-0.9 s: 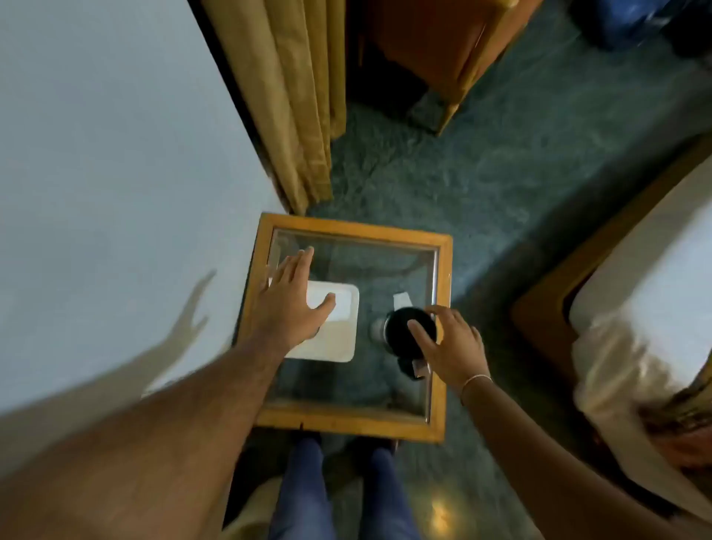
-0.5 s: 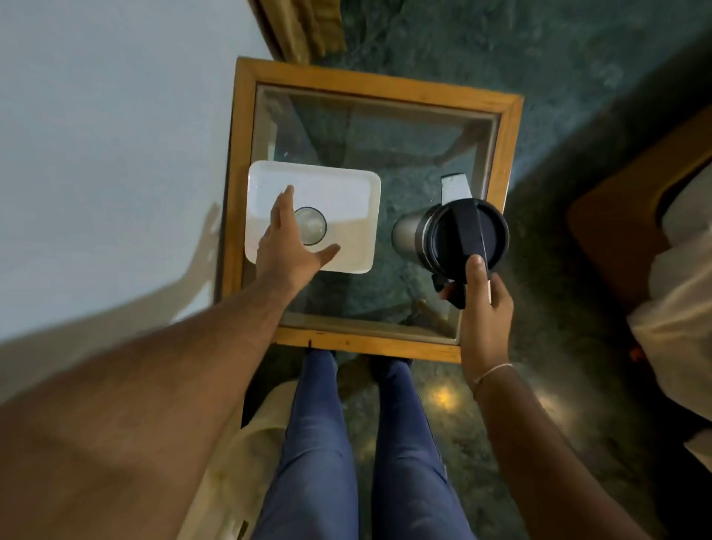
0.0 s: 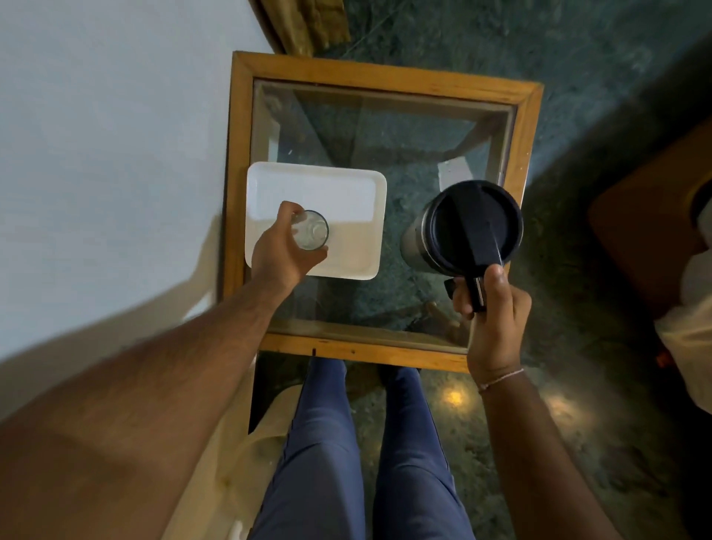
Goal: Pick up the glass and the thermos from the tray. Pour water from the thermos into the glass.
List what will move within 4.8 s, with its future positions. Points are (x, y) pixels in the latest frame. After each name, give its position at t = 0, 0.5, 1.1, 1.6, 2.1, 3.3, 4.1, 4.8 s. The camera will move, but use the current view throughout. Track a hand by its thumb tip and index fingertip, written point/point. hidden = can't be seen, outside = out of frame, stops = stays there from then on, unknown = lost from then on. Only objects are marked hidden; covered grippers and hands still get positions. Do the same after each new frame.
clear drinking glass: (309, 230) (277, 87) hidden hidden hidden hidden hidden hidden
left hand: (331, 246)/(304, 210) (342, 124)/(266, 37) unknown

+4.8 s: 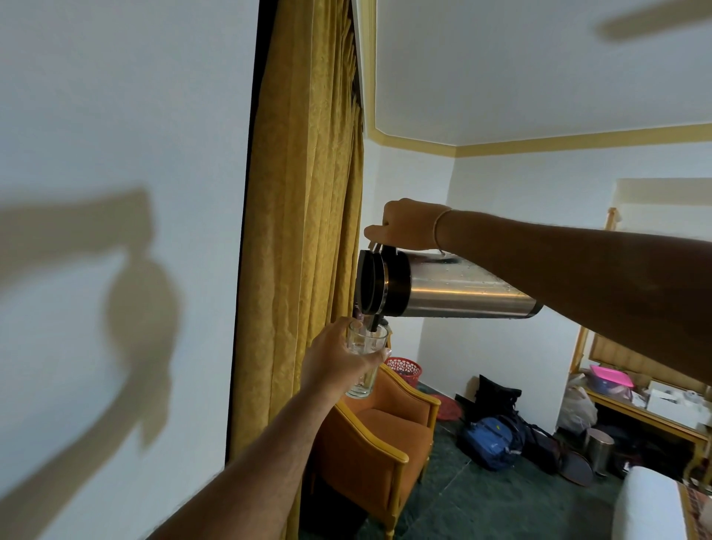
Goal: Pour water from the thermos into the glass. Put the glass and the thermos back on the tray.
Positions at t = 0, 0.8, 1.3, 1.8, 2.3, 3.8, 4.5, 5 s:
clear drinking glass: (364, 356) (365, 360) (370, 361) (367, 361) (364, 363) outside outside outside
steel thermos with black lid: (446, 285) (456, 284) (458, 288) (450, 281) (442, 281) outside outside outside
left hand: (389, 346)/(361, 320) (395, 350)/(365, 320) (398, 349)/(366, 318) (394, 350)/(361, 318) (391, 349)/(356, 317) outside outside outside
right hand: (367, 230)/(397, 238) (376, 222)/(407, 233) (378, 223)/(408, 235) (367, 227)/(398, 234) (359, 226)/(391, 234) outside outside outside

